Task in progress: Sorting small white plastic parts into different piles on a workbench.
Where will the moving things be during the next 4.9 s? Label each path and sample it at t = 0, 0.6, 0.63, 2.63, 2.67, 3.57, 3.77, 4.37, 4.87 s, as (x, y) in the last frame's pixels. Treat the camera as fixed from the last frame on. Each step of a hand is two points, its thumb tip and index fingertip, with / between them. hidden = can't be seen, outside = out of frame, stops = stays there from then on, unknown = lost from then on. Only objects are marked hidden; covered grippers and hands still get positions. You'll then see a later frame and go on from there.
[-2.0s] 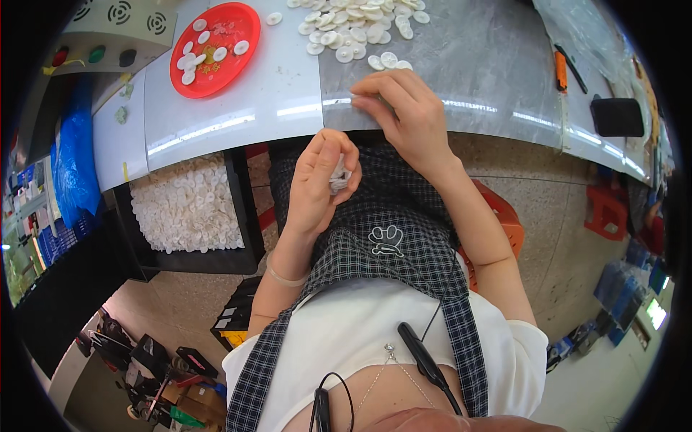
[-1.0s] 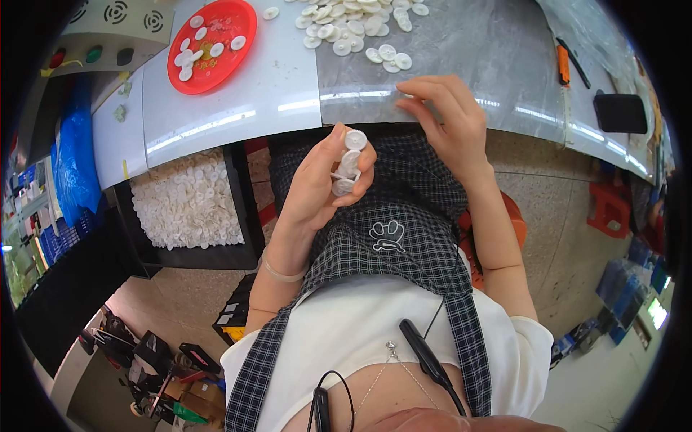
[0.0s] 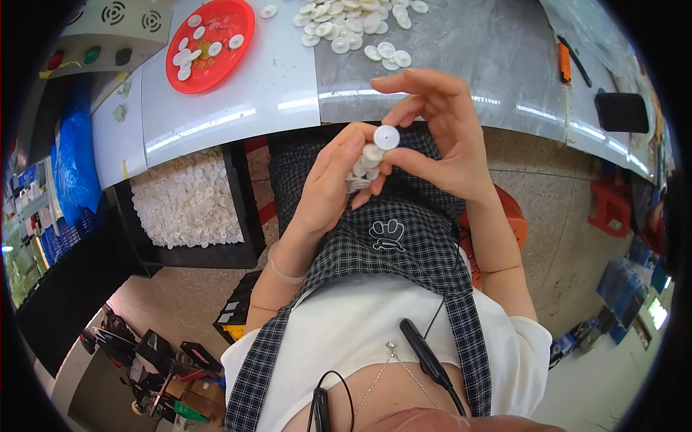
handful of white plastic discs: (364, 168) (359, 169) (360, 168) (360, 167) (358, 167) (145, 177) hidden hidden hidden
pile of white plastic discs: (353, 17) (353, 17) (353, 17) (353, 17) (353, 17) (353, 17) (353, 17) (353, 17) outside
white plastic disc: (386, 137) (369, 140) (369, 141) hidden hidden hidden hidden hidden hidden
white plastic disc: (390, 63) (385, 64) (382, 66) (370, 149) (368, 148) hidden hidden hidden hidden
white plastic disc: hidden hidden hidden (396, 117) (397, 116) (387, 122) (375, 131) outside hidden
left hand: (354, 129)/(388, 144) (350, 131)/(388, 143) (351, 131)/(387, 144) (348, 125)/(380, 138) (346, 124)/(378, 137) (133, 149)/(148, 142) (159, 182)/(153, 178) outside outside
right hand: (391, 155)/(405, 75) (399, 88)/(398, 62) (396, 90)/(395, 67) (403, 112)/(399, 101) (403, 111)/(399, 99) (397, 117)/(390, 108) (381, 123)/(375, 113) outside outside

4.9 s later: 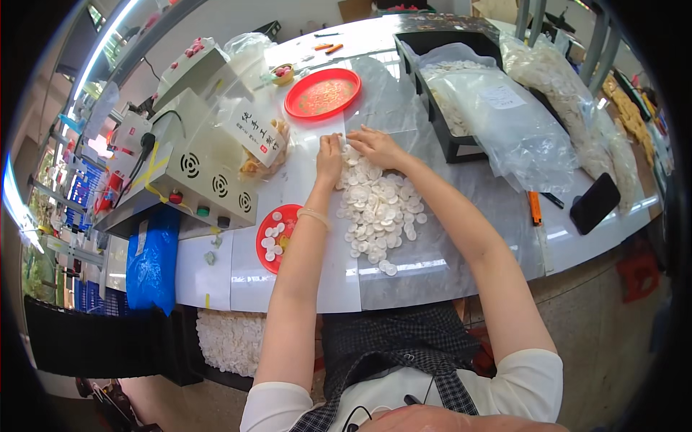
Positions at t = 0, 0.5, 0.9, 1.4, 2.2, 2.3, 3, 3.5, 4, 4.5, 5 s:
pile of white plastic discs: (378, 201) (386, 213) (372, 250) stops
white plastic disc: hidden hidden hidden (435, 294) (350, 316) (355, 312) (359, 317) (350, 322) (371, 326) (351, 326) (353, 328)
white plastic disc: hidden hidden hidden hidden hidden hidden (388, 280) (388, 283) (373, 316) (352, 314) (355, 321)
white plastic disc: hidden hidden hidden (359, 269) (359, 269) (359, 269) (359, 269) (359, 269) (359, 269) (359, 269) (384, 297)
left hand: (332, 135)/(335, 138) (353, 148)/(363, 156) (410, 214)/(447, 225) (423, 281)/(456, 289) (337, 315)/(348, 312) (342, 313)/(355, 302) (342, 311)/(368, 307) (328, 324)/(361, 311) (355, 315)/(383, 297) (335, 316)/(357, 307) (335, 313)/(354, 305)
right hand: (351, 146)/(349, 136) (377, 165)/(374, 158) (441, 274)/(362, 285) (371, 390)/(340, 374) (391, 282)/(391, 269) (387, 284)/(385, 270) (391, 289)/(388, 277) (393, 291)/(390, 272) (381, 323)/(377, 295) (368, 283)/(359, 271) (393, 301)/(387, 295)

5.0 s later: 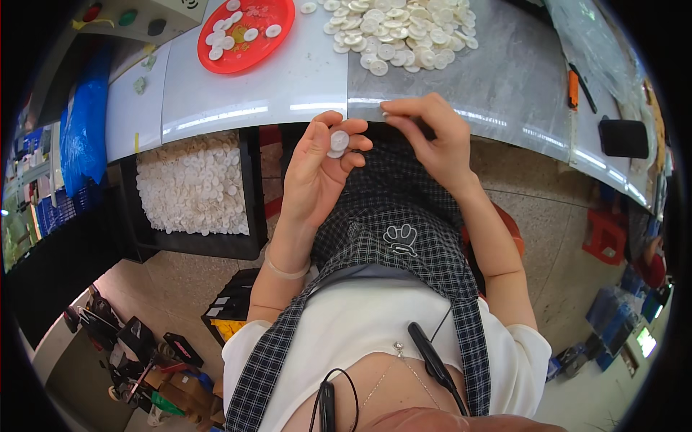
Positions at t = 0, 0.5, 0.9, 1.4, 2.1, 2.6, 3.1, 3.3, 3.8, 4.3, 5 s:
white plastic disc: (385, 113) (374, 134) (353, 130) (350, 137) hidden hidden hidden hidden hidden hidden hidden
white plastic disc: (378, 67) (378, 67) (376, 78) (383, 109) (363, 135) (367, 149) hidden hidden hidden hidden hidden
handful of white plastic discs: hidden (370, 154) (358, 150) (357, 147) (362, 148) (365, 149) (375, 165) (373, 164) (379, 163) (380, 159) (384, 163)
white plastic disc: hidden hidden hidden (410, 80) (406, 81) (394, 124) (381, 145) (379, 143) (378, 155) hidden hidden
white plastic disc: hidden hidden hidden hidden hidden (426, 73) (430, 75) (413, 96) (402, 124) (388, 141) hidden
white plastic disc: hidden hidden hidden hidden hidden (420, 70) (420, 70) (406, 80) (401, 91) (401, 90) (392, 144)
left hand: (310, 126)/(339, 117) (335, 124)/(382, 128) (328, 119)/(375, 128) (333, 123)/(367, 121) (348, 140)/(382, 128) (368, 145)/(380, 137) (359, 129)/(401, 143) (353, 126)/(398, 141) (373, 133)/(397, 137) (369, 131)/(403, 130) (369, 134)/(403, 138)
right hand: (395, 121)/(391, 111) (388, 124)/(387, 106) (392, 97)/(379, 77) (388, 125)/(392, 110) (410, 112)/(406, 97) (402, 133)/(401, 121) (436, 98)/(435, 84) (423, 111)/(422, 99) (413, 132)/(416, 123) (405, 110)/(396, 99) (397, 162)/(404, 99)

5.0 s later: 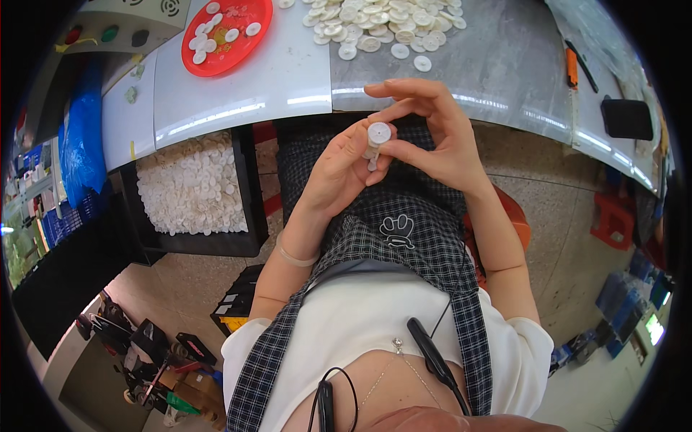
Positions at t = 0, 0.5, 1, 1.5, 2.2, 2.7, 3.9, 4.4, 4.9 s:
handful of white plastic discs: (372, 153) (365, 147) (369, 146) (367, 147) (364, 146) (369, 126) (377, 148) (351, 150) (357, 161)
white plastic disc: (423, 64) (414, 72) (398, 97) (371, 129) hidden hidden hidden hidden hidden
white plastic disc: (400, 51) (400, 51) (400, 51) (398, 50) (370, 128) hidden hidden hidden hidden
white plastic disc: hidden hidden hidden hidden hidden (434, 84) (380, 133) hidden hidden
white plastic disc: hidden hidden hidden hidden (390, 61) (390, 61) (390, 61) (368, 56) (382, 63)
left hand: (354, 124)/(391, 126) (346, 121)/(375, 126) (349, 120)/(379, 125) (346, 113)/(386, 128) (347, 114)/(388, 123) (382, 130)/(390, 115) (358, 122)/(395, 126) (326, 112)/(353, 134) (358, 119)/(388, 118)
right hand: (385, 151)/(386, 86) (421, 85)/(417, 74) (404, 96)/(403, 85) (412, 78)/(403, 59) (405, 92)/(400, 87) (395, 133)/(386, 86) (390, 130)/(384, 82) (384, 77)/(382, 60) (387, 81)/(389, 61)

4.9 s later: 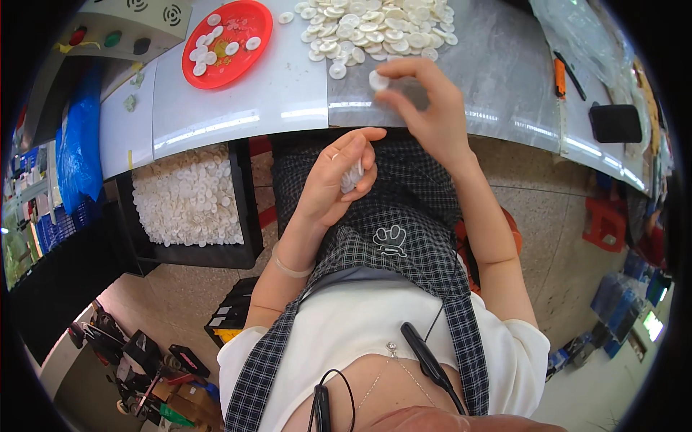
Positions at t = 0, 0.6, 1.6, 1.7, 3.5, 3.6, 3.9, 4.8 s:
handful of white plastic discs: (353, 175) (345, 170) (353, 168) (353, 168) (357, 172) (357, 172) (362, 164) (339, 147)
white plastic disc: (378, 80) (356, 134) hidden hidden hidden hidden hidden hidden
white plastic disc: hidden hidden hidden hidden (398, 98) (399, 98) (384, 129) (360, 137)
left hand: (354, 134)/(383, 133) (333, 133)/(376, 129) (337, 126)/(378, 139) (337, 126)/(378, 139) (354, 150)/(382, 136) (356, 148)/(381, 135) (364, 137)/(379, 134) (363, 152)/(361, 127)
right hand: (383, 97)/(385, 77) (385, 123)/(375, 95) (402, 98)/(397, 76) (402, 100)/(398, 79) (408, 102)/(408, 91) (409, 102)/(409, 91) (399, 134)/(403, 122) (388, 123)/(385, 111)

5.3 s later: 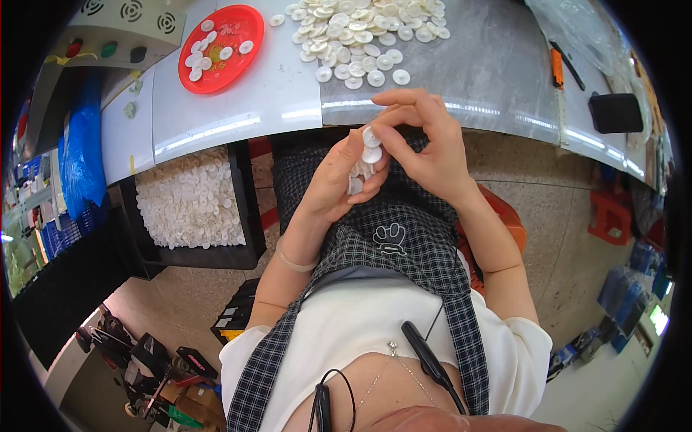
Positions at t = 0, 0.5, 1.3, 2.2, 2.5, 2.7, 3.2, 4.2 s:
handful of white plastic discs: (363, 166) (349, 170) (358, 163) (352, 166) (351, 164) (362, 166) (349, 157) (193, 194)
white plastic disc: (371, 136) (357, 137) hidden hidden hidden hidden hidden hidden
white plastic disc: (401, 77) (393, 95) (383, 132) (360, 138) hidden hidden hidden hidden
white plastic disc: (376, 78) (376, 78) (376, 78) (375, 103) (391, 122) (376, 132) (366, 129) hidden
left hand: (346, 127)/(383, 144) (327, 128)/(377, 142) (350, 129)/(383, 136) (338, 129)/(376, 138) (342, 128)/(369, 137) (353, 126)/(382, 140) (341, 119)/(372, 135) (167, 170)/(198, 166)
right hand: (384, 126)/(382, 102) (404, 100)/(402, 92) (390, 123)/(390, 95) (387, 114)/(386, 102) (396, 124)/(396, 111) (385, 120)/(389, 100) (380, 104)/(376, 90) (366, 107)/(363, 98)

